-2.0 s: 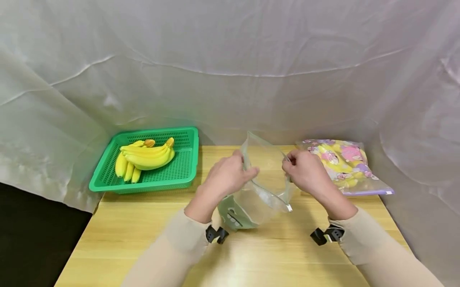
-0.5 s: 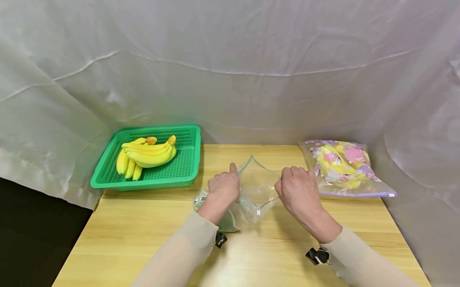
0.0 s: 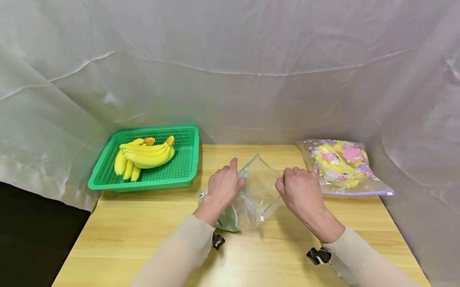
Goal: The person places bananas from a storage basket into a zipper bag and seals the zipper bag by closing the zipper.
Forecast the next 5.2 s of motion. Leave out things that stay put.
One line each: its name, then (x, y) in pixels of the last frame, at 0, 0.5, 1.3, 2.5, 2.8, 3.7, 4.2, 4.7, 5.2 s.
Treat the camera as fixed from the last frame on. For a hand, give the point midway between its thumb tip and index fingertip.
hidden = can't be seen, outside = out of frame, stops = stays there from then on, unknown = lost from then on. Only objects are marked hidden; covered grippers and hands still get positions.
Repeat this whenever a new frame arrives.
yellow banana bunch: (150, 155) (150, 155) (150, 155) (150, 155) (152, 151) (159, 151) (174, 159) (166, 160) (166, 159)
left hand: (240, 170) (233, 185) (240, 182) (183, 157) (161, 151) (157, 160) (172, 161) (163, 154) (168, 152)

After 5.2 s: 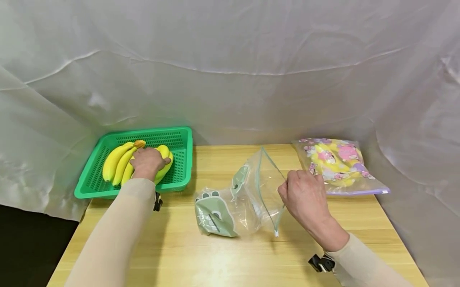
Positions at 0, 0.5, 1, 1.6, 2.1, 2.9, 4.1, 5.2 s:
clear zipper bag with green print: (240, 201) (241, 201) (241, 201) (245, 214) (259, 197) (243, 211) (243, 212) (247, 211)
yellow banana bunch: (158, 163) (161, 161) (174, 150) (247, 184) (248, 208) (243, 217) (250, 215) (259, 201)
left hand: (160, 155) (162, 154) (175, 152) (238, 185) (245, 209) (248, 191) (256, 186) (234, 193)
right hand: (294, 187) (296, 188) (296, 188) (295, 186) (293, 189) (277, 203) (274, 199) (284, 187)

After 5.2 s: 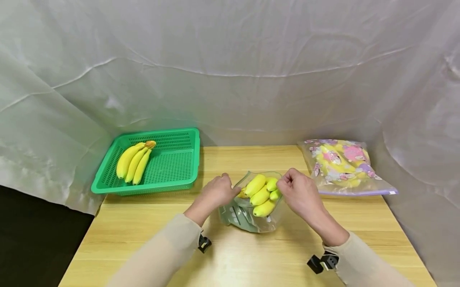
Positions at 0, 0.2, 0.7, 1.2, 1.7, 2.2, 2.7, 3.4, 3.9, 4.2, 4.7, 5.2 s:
clear zipper bag with green print: (249, 207) (250, 207) (248, 203) (250, 195) (248, 192) (245, 184) (244, 188) stops
yellow banana bunch: (259, 195) (261, 195) (263, 187) (255, 200) (255, 195) (249, 189) (251, 192) (248, 191) (247, 190) (248, 190) stops
left hand: (237, 191) (233, 197) (240, 178) (247, 167) (225, 176) (218, 162) (222, 166) (219, 160) (220, 156) (181, 151) (129, 155) (128, 161)
right hand: (286, 184) (287, 185) (293, 180) (293, 178) (280, 173) (284, 165) (273, 169) (268, 170) (264, 171) (265, 171) (269, 173) (270, 175)

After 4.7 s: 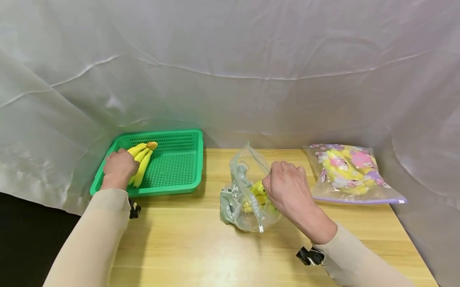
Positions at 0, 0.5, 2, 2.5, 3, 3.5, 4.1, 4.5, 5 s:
clear zipper bag with green print: (248, 194) (249, 195) (250, 197) (250, 198) (251, 197) (251, 197) (254, 198) (257, 203) (257, 202)
yellow banana bunch: (137, 162) (139, 161) (159, 160) (168, 166) (170, 165) (174, 150) (208, 165) (235, 183) (233, 199)
left hand: (130, 157) (129, 163) (155, 159) (170, 158) (172, 156) (175, 148) (206, 152) (233, 162) (240, 167)

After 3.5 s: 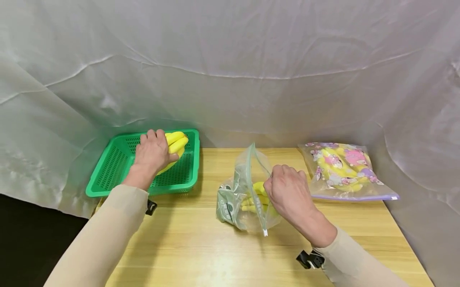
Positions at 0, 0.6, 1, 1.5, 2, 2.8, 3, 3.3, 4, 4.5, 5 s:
yellow banana bunch: (256, 199) (258, 198) (260, 199) (257, 199) (262, 198) (269, 197) (271, 195) (272, 195) (258, 204) (247, 212) (250, 211)
yellow banana bunch: (170, 149) (202, 163) (227, 179) (226, 195) (238, 195) (245, 187) (247, 185) (250, 180) (259, 180) (264, 179) (264, 177)
left hand: (171, 148) (201, 151) (227, 161) (235, 165) (237, 151) (232, 155) (233, 159) (232, 161) (244, 163) (244, 160) (252, 164)
right hand: (279, 184) (280, 181) (277, 179) (275, 181) (272, 181) (279, 172) (281, 171) (282, 171) (282, 169) (288, 169) (284, 165)

